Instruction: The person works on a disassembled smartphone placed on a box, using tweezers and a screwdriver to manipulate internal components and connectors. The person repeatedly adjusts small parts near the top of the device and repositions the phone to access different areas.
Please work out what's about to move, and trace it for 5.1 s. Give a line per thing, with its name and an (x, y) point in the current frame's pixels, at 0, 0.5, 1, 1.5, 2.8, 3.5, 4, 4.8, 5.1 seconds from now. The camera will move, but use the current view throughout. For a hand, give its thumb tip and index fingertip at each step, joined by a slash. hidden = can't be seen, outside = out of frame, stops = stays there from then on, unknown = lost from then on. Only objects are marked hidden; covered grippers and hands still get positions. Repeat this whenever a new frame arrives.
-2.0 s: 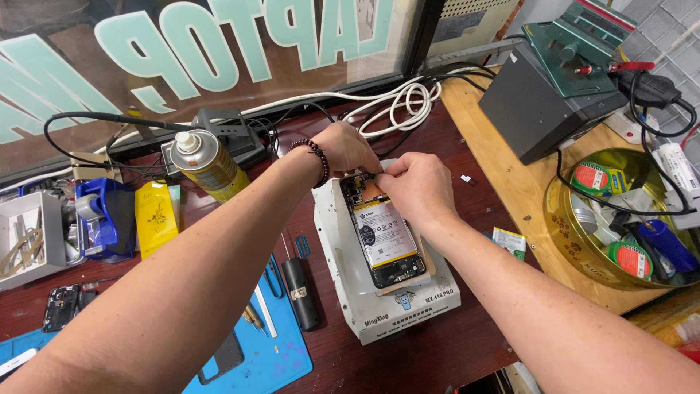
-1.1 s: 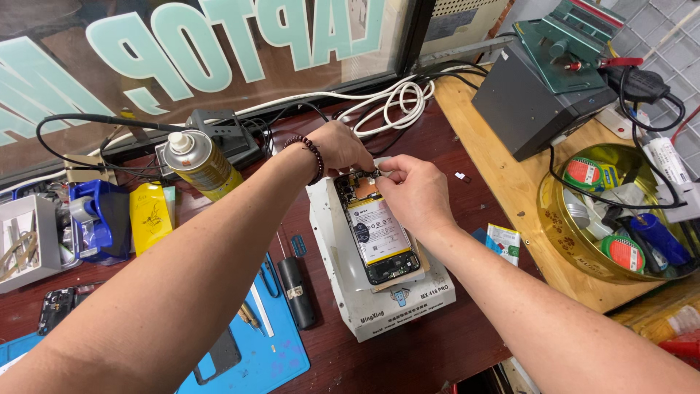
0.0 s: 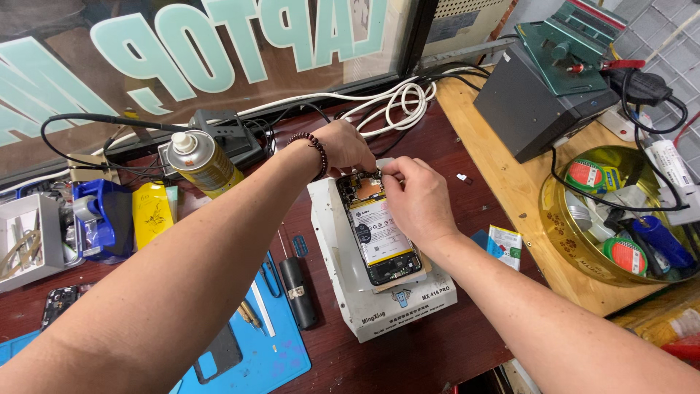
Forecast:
right hand: (385, 177)/(384, 172) (394, 189)/(382, 176) (391, 193)/(382, 178) (386, 191)/(380, 177) (384, 183)/(378, 168) (382, 179)/(381, 172) stops

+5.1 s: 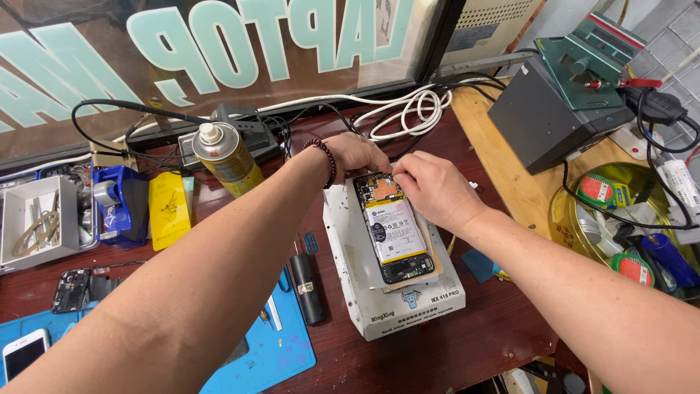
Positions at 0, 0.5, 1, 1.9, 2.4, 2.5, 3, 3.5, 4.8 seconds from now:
right hand: (398, 177)/(398, 174) (408, 195)/(398, 180) (405, 195)/(398, 181) (405, 194)/(397, 180) (405, 194)/(397, 180) (404, 196)/(396, 182) (404, 192)/(400, 178) (405, 194)/(398, 180) (399, 192)/(404, 171)

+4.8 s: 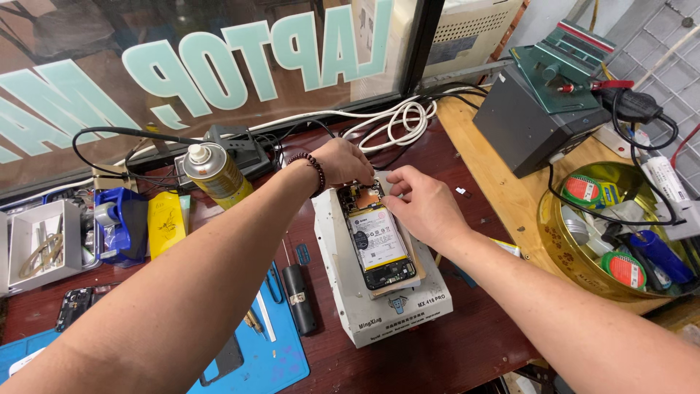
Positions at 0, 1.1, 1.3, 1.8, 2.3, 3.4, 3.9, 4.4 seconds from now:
left hand: (372, 182)/(370, 178) (366, 181)/(363, 175) (363, 181)/(361, 175) (364, 178)/(362, 174) (358, 181)/(361, 175) (330, 186)/(335, 178) (355, 226)/(336, 210) (343, 230)/(350, 234)
right hand: (386, 201)/(389, 180) (381, 198)/(382, 182) (379, 198)/(383, 182) (379, 200)/(379, 181) (381, 198)/(375, 189) (390, 198)/(380, 179) (391, 208)/(387, 197) (363, 245)/(373, 194)

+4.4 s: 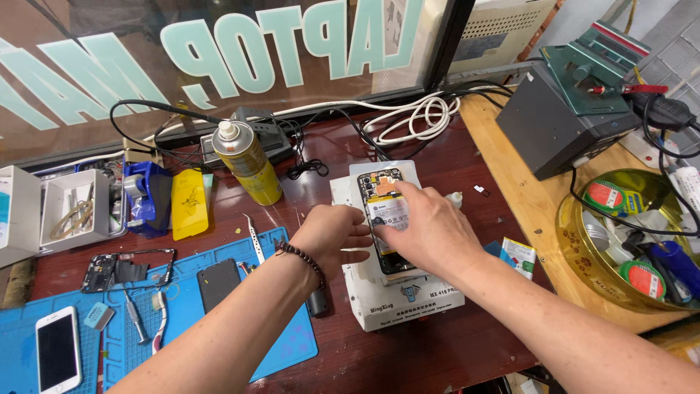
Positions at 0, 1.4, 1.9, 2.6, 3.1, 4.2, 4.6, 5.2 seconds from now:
opened smartphone with exposed battery: (390, 219) (403, 189) (398, 200) (411, 210) stops
left hand: (360, 217)/(366, 222) (384, 193)/(387, 172) (377, 201)/(377, 189) stops
right hand: (379, 233)/(392, 184) (422, 203)/(427, 203) (412, 213)/(411, 203) (396, 185)/(399, 188) stops

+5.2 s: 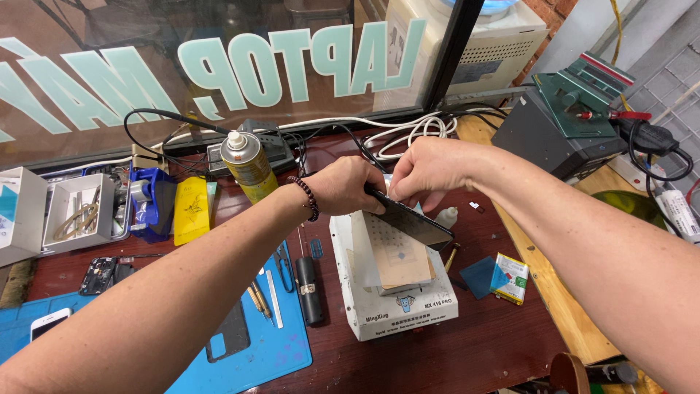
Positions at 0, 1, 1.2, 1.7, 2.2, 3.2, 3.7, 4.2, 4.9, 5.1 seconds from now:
opened smartphone with exposed battery: (408, 219) (408, 219) (408, 219) (407, 219) (408, 219) (409, 212) (409, 214) (404, 208) (393, 215) (391, 213)
left hand: (377, 212)/(378, 199) (379, 214)/(380, 200) (378, 213)/(378, 200) (377, 212)/(378, 199) (378, 212)/(378, 199) (383, 200)/(384, 188) (351, 191)/(372, 129) (385, 190)/(390, 184) (373, 219)/(376, 215) (375, 213)/(379, 210)
right hand: (395, 197)/(396, 199) (394, 197)/(396, 200) (394, 197)/(395, 200) (395, 196)/(396, 200) (394, 197)/(394, 199) (408, 174)/(401, 179) (418, 199)/(406, 200) (419, 191)/(405, 188) (420, 195)/(397, 199) (418, 206)/(398, 207)

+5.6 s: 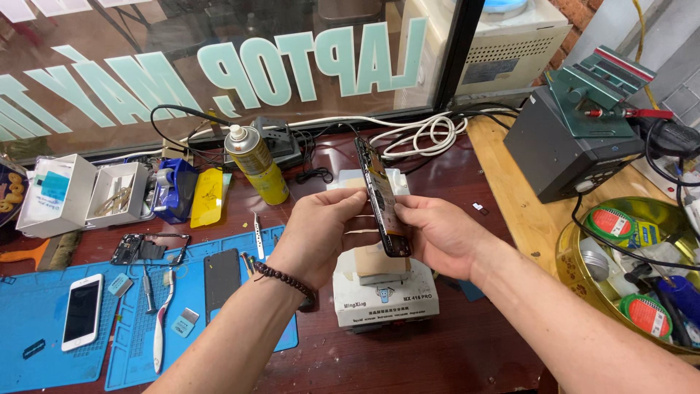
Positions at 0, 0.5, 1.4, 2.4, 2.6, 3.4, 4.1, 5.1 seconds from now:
opened smartphone with exposed battery: (382, 199) (358, 197) (355, 203) (384, 210) (384, 210) (378, 197) (388, 215) (382, 214)
left hand: (361, 193)/(380, 195) (346, 195)/(362, 191) (333, 173)/(342, 175) (351, 184)/(360, 187) (354, 185)/(363, 186) (354, 192)/(367, 195) (332, 229)/(333, 232) (178, 257)/(175, 270)
right hand: (395, 205)/(376, 205) (382, 203)/(365, 196) (383, 207)/(367, 199) (407, 211)/(390, 205) (408, 211)/(391, 205) (402, 199)/(389, 191) (408, 217)/(417, 203) (276, 225)/(275, 225)

